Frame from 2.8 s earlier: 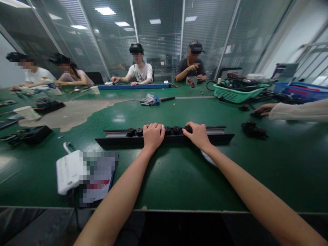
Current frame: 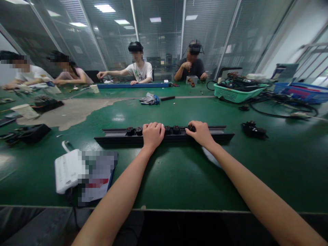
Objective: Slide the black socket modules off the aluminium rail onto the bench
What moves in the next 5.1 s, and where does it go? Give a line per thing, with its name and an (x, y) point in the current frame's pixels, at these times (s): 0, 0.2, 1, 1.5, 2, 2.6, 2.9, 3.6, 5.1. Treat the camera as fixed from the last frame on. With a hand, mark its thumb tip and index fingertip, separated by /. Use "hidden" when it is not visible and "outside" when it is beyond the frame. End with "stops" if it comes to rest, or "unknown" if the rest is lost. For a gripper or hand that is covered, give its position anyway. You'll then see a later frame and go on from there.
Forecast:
right hand: (186, 129)/(188, 129) (186, 129)/(188, 128) (188, 129)/(190, 128) (188, 128)/(190, 128) (189, 129)/(191, 128) (189, 128)/(192, 128) (189, 128)/(192, 128) (190, 128)/(193, 128) (193, 129)/(196, 128)

